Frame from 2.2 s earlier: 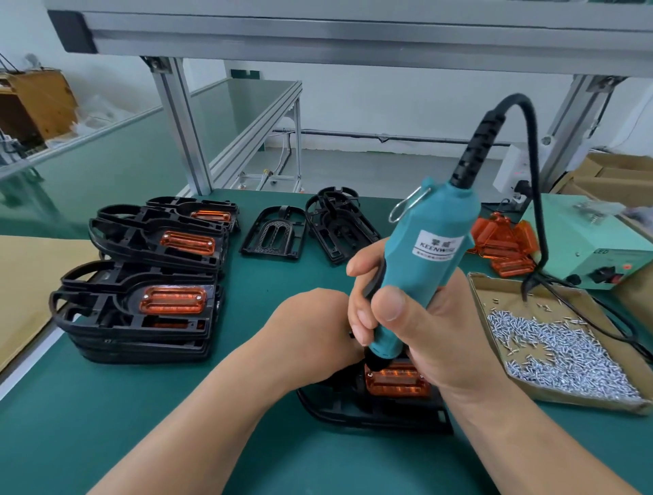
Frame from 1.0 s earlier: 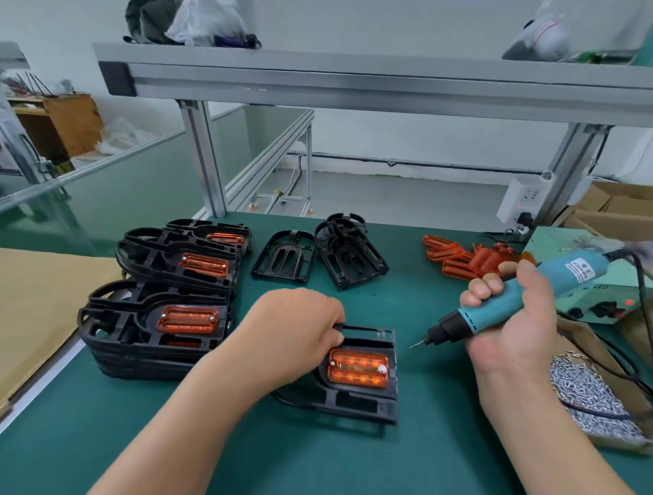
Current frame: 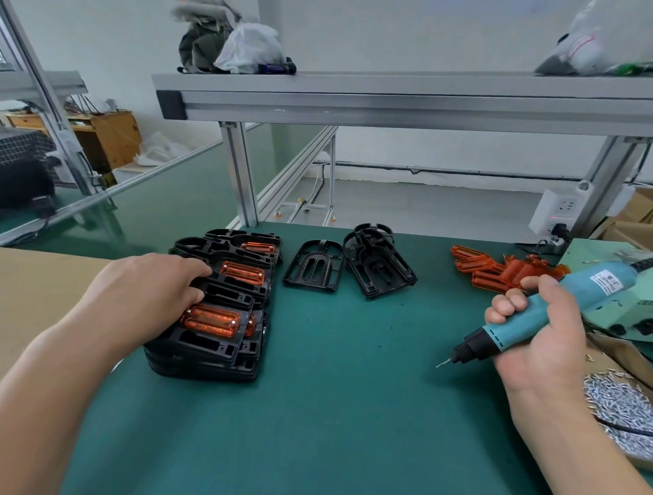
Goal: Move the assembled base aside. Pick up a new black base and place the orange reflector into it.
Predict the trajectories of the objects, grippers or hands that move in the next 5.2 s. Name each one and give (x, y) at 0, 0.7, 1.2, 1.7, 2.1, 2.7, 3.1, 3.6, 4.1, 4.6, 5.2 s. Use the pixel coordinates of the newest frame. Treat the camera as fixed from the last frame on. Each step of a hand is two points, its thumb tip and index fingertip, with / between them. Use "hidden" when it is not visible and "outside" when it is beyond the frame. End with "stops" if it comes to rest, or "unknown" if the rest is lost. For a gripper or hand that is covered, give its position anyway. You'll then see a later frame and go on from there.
teal electric screwdriver: (543, 312) (546, 312) (545, 311) (543, 311) (540, 311) (586, 305) (630, 316) (624, 319) (620, 325) stops
black base with orange reflector: (194, 322) (228, 328) (283, 339) stops
black base with orange reflector: (225, 269) (225, 269) (275, 279) (270, 278) stops
black plastic base: (381, 264) (381, 264) (381, 264) (381, 264) (384, 265) (411, 329) (420, 381) (413, 415) (422, 420) stops
left hand: (206, 281)/(218, 258) (227, 280)/(237, 263) (254, 289)/(265, 273) (347, 289)/(328, 304) (350, 274)/(370, 269) (428, 352)/(423, 345) (444, 337)/(425, 331) (417, 367)/(407, 359) (505, 281)/(489, 284) (524, 285)/(498, 278) (518, 280)/(504, 281)
right hand: (533, 280)/(526, 288) (534, 279)/(527, 286) (533, 279)/(526, 286) (528, 281)/(523, 287) (523, 280)/(517, 286) (573, 272)/(567, 280) (627, 282)/(616, 290) (621, 281)/(611, 290) (614, 288)/(605, 297) stops

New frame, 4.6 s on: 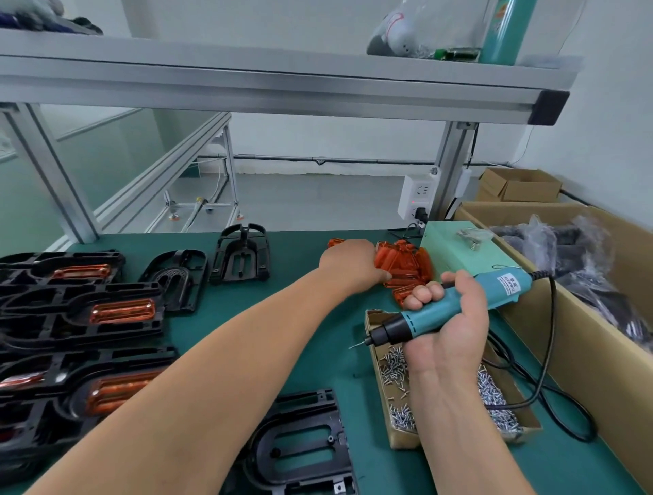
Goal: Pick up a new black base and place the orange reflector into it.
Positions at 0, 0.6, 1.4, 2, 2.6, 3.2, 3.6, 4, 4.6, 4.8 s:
teal electric screwdriver: (454, 304) (455, 304) (454, 305) (454, 303) (434, 299) (428, 302) (390, 305) (366, 311) (383, 310) (388, 309)
orange reflector: hidden hidden hidden (315, 332) (264, 413) (274, 390) (270, 402) (273, 406) (289, 423) (296, 423)
left hand: (390, 273)/(365, 270) (384, 269)/(370, 271) (407, 283)/(382, 284) (309, 345)/(306, 324) (272, 430)/(270, 387) (261, 395)/(250, 396) (236, 401)/(259, 396) (249, 400)/(270, 363) (286, 395)/(280, 406) (297, 391)/(291, 400)
right hand: (452, 270)/(443, 280) (452, 270)/(443, 279) (450, 272)/(444, 281) (446, 270)/(440, 279) (422, 268)/(417, 278) (417, 268)/(409, 278) (381, 266)/(361, 278) (342, 280)/(328, 294) (365, 272)/(353, 283) (371, 271)/(359, 283)

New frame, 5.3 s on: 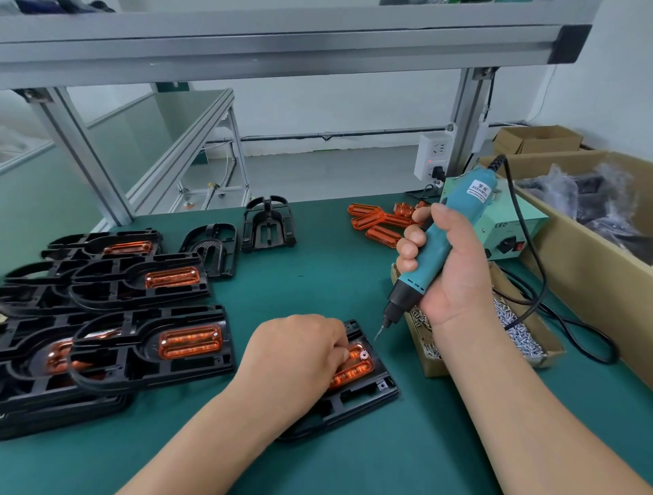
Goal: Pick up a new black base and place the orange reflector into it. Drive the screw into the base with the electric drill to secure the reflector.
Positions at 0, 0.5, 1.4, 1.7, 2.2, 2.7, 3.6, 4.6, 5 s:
teal electric screwdriver: (442, 245) (442, 243) (443, 244) (441, 245) (453, 244) (445, 245) (435, 253) (436, 264) (444, 259)
orange reflector: (346, 365) (344, 365) (328, 401) stops
small silver screw: hidden hidden hidden hidden hidden (339, 332) (330, 325) (340, 338) (354, 362)
left hand: (346, 337)/(340, 340) (351, 354)/(354, 344) (305, 333)/(338, 322) (309, 335)/(328, 324) (327, 336)/(338, 326) (336, 335)/(339, 329) (321, 330)/(329, 316) (336, 341)/(342, 296) (318, 369)/(329, 331)
right hand: (427, 211)/(417, 220) (429, 210)/(422, 220) (427, 213)/(419, 223) (428, 215)/(418, 225) (453, 208)/(436, 219) (445, 209)/(426, 220) (438, 211)/(415, 230) (445, 223)/(417, 240) (440, 221)/(420, 237)

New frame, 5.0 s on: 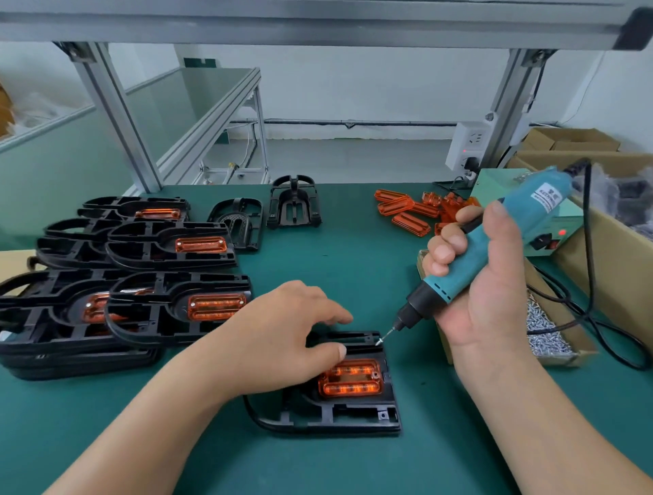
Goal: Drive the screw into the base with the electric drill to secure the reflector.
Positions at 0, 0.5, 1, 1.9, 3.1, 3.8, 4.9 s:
teal electric screwdriver: (484, 245) (463, 247) (450, 245) (418, 246) (423, 238) (595, 239) (596, 241)
small silver screw: (380, 341) (378, 370) (377, 373) hidden hidden hidden hidden
left hand: (344, 344)/(354, 310) (352, 375)/(355, 332) (352, 375)/(357, 332) (352, 375)/(359, 329) (356, 376)/(360, 329) (387, 315)/(394, 309) (474, 314)/(469, 317)
right hand: (483, 206)/(460, 221) (440, 222)/(424, 236) (412, 233)/(402, 244) (358, 255)/(364, 272) (368, 245)/(354, 246) (605, 203)/(581, 216) (606, 204)/(584, 216)

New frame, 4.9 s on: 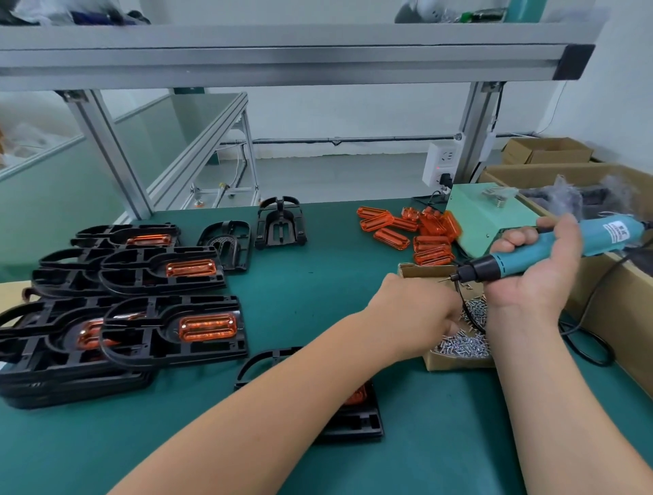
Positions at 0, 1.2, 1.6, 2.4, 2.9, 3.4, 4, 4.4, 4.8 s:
teal electric screwdriver: (551, 248) (451, 252) (451, 253) (455, 252) (454, 252) (452, 252) (448, 252) stops
left hand: (449, 321)/(445, 324) (338, 328)/(341, 319) (340, 329)/(344, 318) (339, 328)/(343, 318) (338, 327)/(343, 317) (342, 334)/(344, 321) (344, 333)/(348, 323) (339, 337)/(348, 325) (340, 337)/(347, 323)
right hand: (557, 215)/(539, 226) (460, 216)/(433, 231) (457, 215)/(431, 230) (463, 216)/(435, 230) (461, 217)/(434, 229) (459, 217)/(430, 231) (453, 217)/(428, 232) (442, 219)/(422, 233) (441, 220)/(421, 233)

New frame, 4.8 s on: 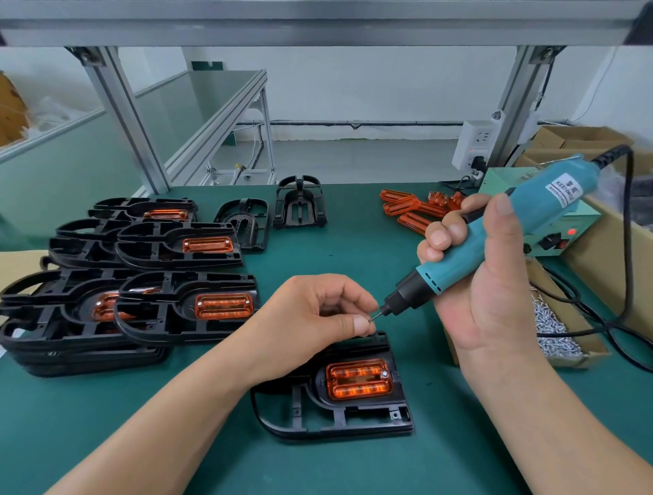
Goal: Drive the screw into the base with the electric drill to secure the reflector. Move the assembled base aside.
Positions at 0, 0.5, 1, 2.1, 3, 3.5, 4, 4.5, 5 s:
teal electric screwdriver: (492, 235) (480, 241) (428, 251) (343, 251) (340, 274) (463, 237) (484, 235) (494, 244) (482, 245)
black plastic base: (334, 387) (334, 387) (335, 389) (332, 396) (332, 397) (323, 399) (314, 388) (249, 315) (57, 257)
orange reflector: (359, 379) (359, 379) (359, 379) (359, 379) (359, 379) (349, 388) (349, 382) (285, 286) (45, 209)
small silver screw: (370, 319) (373, 328) (333, 369) hidden hidden (323, 384) hidden hidden hidden
left hand: (363, 324)/(372, 310) (368, 332)/(373, 315) (330, 328)/(352, 316) (326, 354)/(318, 355) (309, 345)/(310, 349) (325, 360)/(346, 333) (363, 427)/(383, 354) (317, 315)/(318, 250) (102, 199)/(60, 196)
right hand: (487, 200)/(463, 214) (480, 204)/(455, 219) (408, 219)/(391, 238) (290, 264)/(293, 268) (291, 299)/(282, 281) (481, 197)/(440, 211) (501, 193)/(468, 211) (526, 199)/(492, 213) (510, 195)/(480, 211)

